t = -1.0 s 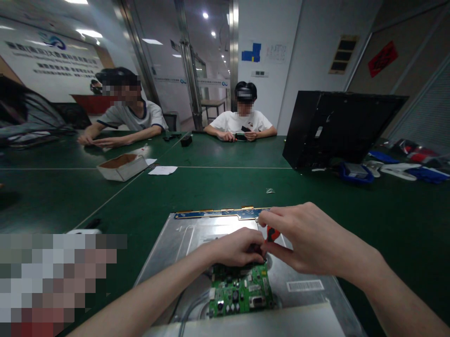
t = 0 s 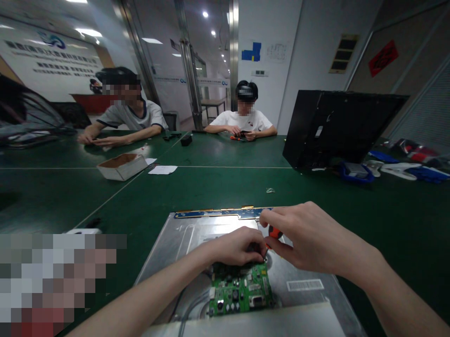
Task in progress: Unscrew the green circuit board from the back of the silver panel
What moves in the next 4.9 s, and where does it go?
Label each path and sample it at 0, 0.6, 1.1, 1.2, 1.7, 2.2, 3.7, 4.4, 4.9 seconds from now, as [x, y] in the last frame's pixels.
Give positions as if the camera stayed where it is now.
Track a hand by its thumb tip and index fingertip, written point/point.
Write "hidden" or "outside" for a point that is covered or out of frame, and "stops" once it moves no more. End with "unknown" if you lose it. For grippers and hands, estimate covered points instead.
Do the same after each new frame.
orange and black screwdriver: [274, 235] [275, 233] [274, 234] [275, 234] [274, 233] [275, 233] [276, 231] [277, 231] [282, 228]
left hand: [261, 262]/[263, 261] [263, 261]/[265, 260] [261, 262]/[264, 262] [261, 261]/[264, 261] [262, 261]/[264, 261] [260, 263]/[262, 262] [257, 253]/[265, 256] [212, 239]/[214, 238] [214, 242]/[217, 247]
right hand: [272, 235]/[271, 234] [275, 235]/[272, 234] [273, 240]/[272, 236] [276, 239]/[273, 236] [276, 238]/[269, 234] [269, 237]/[272, 233] [278, 234]/[272, 229] [278, 234]/[275, 230] [280, 230]/[276, 226]

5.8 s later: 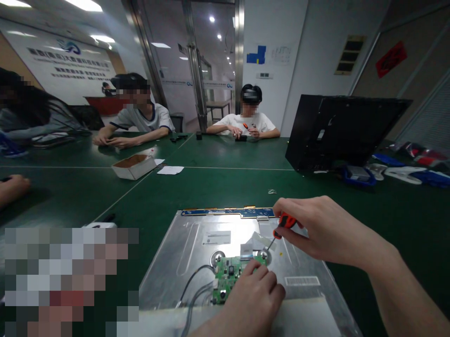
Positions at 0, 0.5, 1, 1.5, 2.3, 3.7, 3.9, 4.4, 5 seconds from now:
orange and black screwdriver: [283, 226] [287, 227] [288, 232] [289, 250] [284, 267] [280, 279] [280, 278] [282, 277] [285, 279]
left hand: [282, 306]/[274, 300] [266, 309]/[272, 302] [272, 299]/[271, 301] [271, 301]/[271, 301] [264, 306]/[276, 293] [267, 313]/[279, 295] stops
right hand: [282, 228]/[281, 225] [286, 229]/[285, 225] [287, 238]/[283, 233] [290, 256]/[287, 252] [288, 276]/[289, 277] [282, 283]/[285, 287] [282, 284]/[284, 288] [289, 282]/[285, 287] [288, 281]/[282, 283]

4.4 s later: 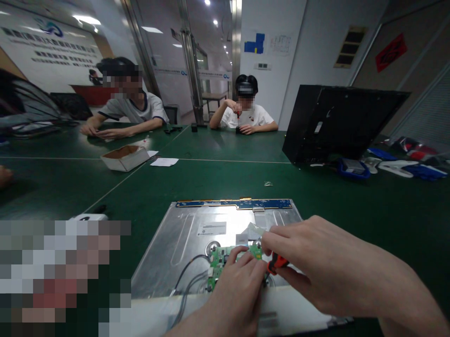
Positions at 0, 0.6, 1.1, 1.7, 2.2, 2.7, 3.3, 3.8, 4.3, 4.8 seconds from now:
right hand: [282, 269]/[278, 273] [281, 268]/[275, 270] [281, 267]/[276, 268] [275, 265]/[271, 263] [280, 267]/[273, 261] [283, 267]/[275, 261] [281, 268]/[273, 262] [284, 270]/[276, 267] [285, 266]/[277, 268] [291, 266]/[279, 268]

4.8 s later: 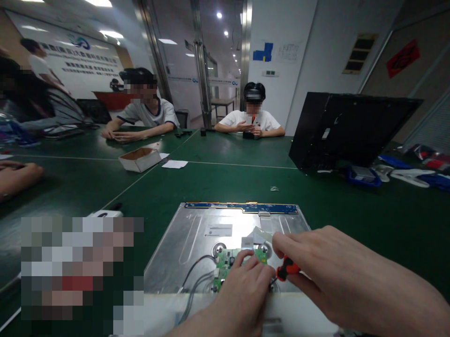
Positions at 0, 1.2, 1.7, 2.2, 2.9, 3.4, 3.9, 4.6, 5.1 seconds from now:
right hand: [297, 270]/[285, 271] [283, 282]/[274, 275] [285, 276]/[277, 271] [288, 274]/[283, 271] [286, 271]/[280, 268] [282, 269]/[277, 266] [283, 268]/[278, 263] [291, 275]/[283, 274] [294, 274]/[284, 273]

